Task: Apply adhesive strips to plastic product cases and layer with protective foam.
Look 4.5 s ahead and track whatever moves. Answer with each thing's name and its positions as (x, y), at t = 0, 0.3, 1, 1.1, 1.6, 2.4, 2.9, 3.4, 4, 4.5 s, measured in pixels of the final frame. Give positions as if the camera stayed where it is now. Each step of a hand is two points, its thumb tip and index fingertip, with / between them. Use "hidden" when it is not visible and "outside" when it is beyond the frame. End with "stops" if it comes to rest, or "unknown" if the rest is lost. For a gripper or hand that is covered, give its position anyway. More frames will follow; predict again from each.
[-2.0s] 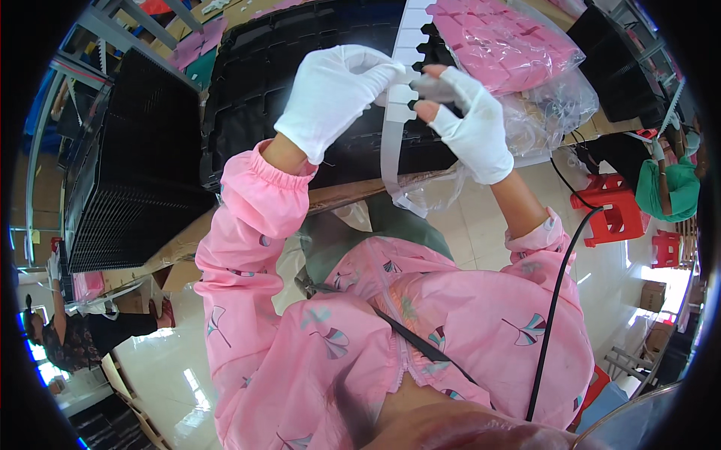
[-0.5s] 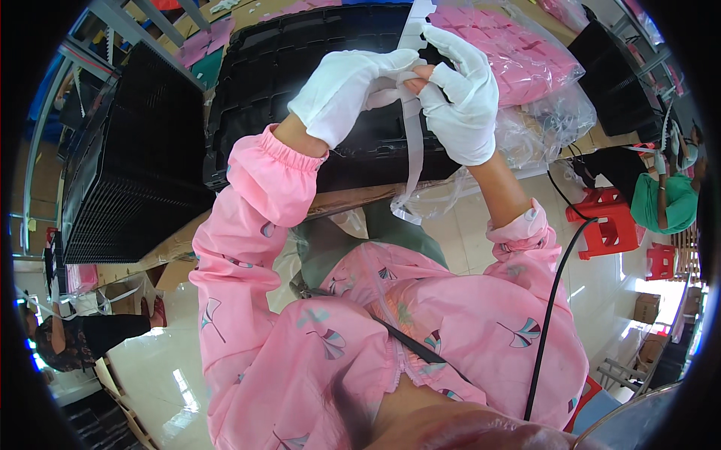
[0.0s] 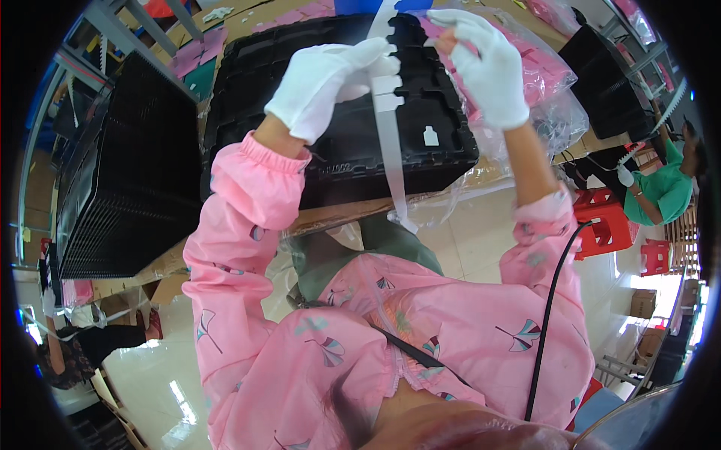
long white strip of adhesive tabs: (383, 70) (376, 42) (353, 26) (358, 26) (355, 57) (361, 68) (334, 44) (317, 40) (298, 41) (330, 59)
small white adhesive tab: (388, 102) (380, 85) (354, 75) (359, 75) (358, 83) (366, 90) (304, 28) (248, 50) stops
small white adhesive tab: (385, 83) (380, 79) (365, 86) (370, 86) (373, 74) (379, 88) (383, 99) (368, 104) (357, 98) (368, 83)
left hand: (374, 44)/(385, 54) (377, 39)/(382, 56) (368, 42)/(376, 59) (375, 42)/(382, 59) (374, 44)/(377, 51) (380, 50)/(383, 58) (382, 49)/(393, 57) (365, 49)/(377, 61) (350, 42)/(365, 52) (369, 39)/(366, 44)
right hand: (449, 42)/(439, 31) (432, 23)/(424, 22) (404, 23)/(401, 19) (407, 26)/(401, 20) (411, 58)/(410, 42) (391, 80)/(391, 74) (327, 21)/(320, 19) (264, 39)/(263, 40) (277, 22)/(269, 14) (378, 89)/(375, 66)

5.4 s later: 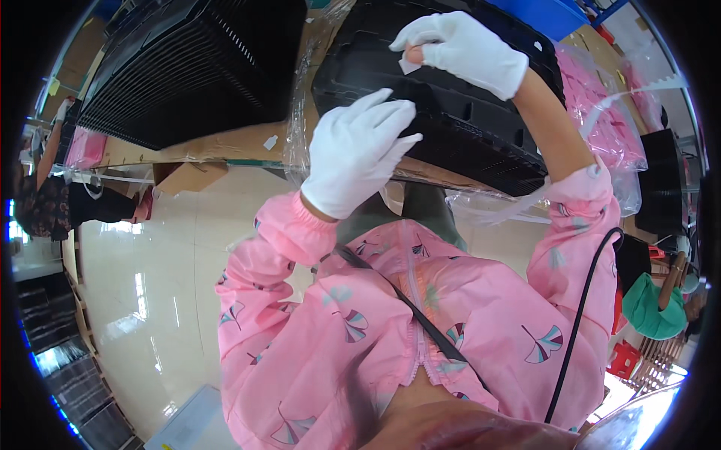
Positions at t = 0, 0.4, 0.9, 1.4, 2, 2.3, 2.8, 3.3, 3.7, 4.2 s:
small white adhesive tab: (409, 65) (376, 75) (373, 82) (366, 74) (372, 74) (375, 75) (375, 74) (377, 75) (376, 62) hidden
left hand: (413, 134)/(413, 109) (372, 118)/(372, 102) (368, 116)/(373, 107) (325, 71)/(322, 51) (297, 34)/(314, 16) (303, 30)/(318, 16) (304, 29)/(322, 14) (308, 28)/(325, 14) (311, 28)/(324, 11) (437, 46)/(447, 29)
right hand: (418, 53)/(405, 48) (373, 65)/(376, 64) (372, 66)/(370, 63) (388, 63)/(378, 59) (388, 64)/(385, 67) (388, 62)/(384, 64) (387, 64)/(388, 63) (388, 68)/(387, 65) (393, 53)/(387, 56) (513, 59)/(512, 52)

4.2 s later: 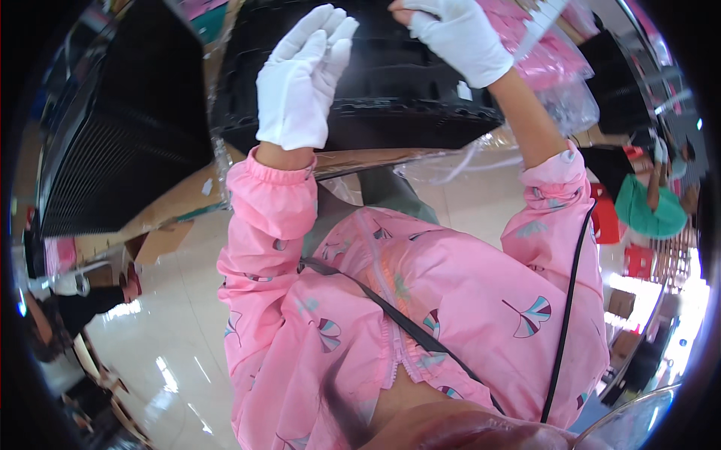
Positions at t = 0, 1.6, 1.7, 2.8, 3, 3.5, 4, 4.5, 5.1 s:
small white adhesive tab: (464, 91) (462, 97) (462, 97) (463, 96) (461, 96) (461, 96) (461, 95) (462, 96) (435, 49)
left hand: (317, 35)/(326, 14) (377, 31)/(382, 14) (377, 32)/(382, 15) unknown
right hand: (405, 16)/(403, 9) (468, 89)/(468, 87) (464, 92)/(467, 88) (472, 84)/(469, 79) (463, 81)/(458, 67) (464, 78)/(460, 70) (471, 86)/(468, 84) (475, 92)/(472, 91) (444, 54)/(445, 54)

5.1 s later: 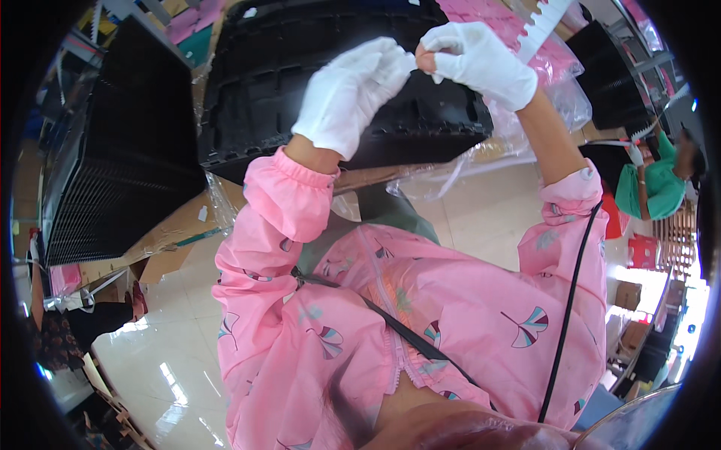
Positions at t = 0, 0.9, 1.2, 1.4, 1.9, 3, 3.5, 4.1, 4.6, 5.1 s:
left hand: (373, 54)/(386, 45) (371, 25)/(379, 30) (373, 27)/(383, 34) (374, 25)/(384, 33) (373, 26)/(383, 33) (268, 35)/(281, 32) (277, 36)/(290, 31) (279, 35)/(291, 29) (275, 35)/(289, 31) outside
right hand: (422, 66)/(424, 66) (417, 1)/(418, 0) (422, 0)/(419, 2) (421, 1)/(420, 3) (423, 5)/(420, 4) (272, 8)/(268, 7) (268, 9)/(271, 8) (261, 12)/(272, 6) (268, 10)/(270, 10) (342, 8)/(340, 9)

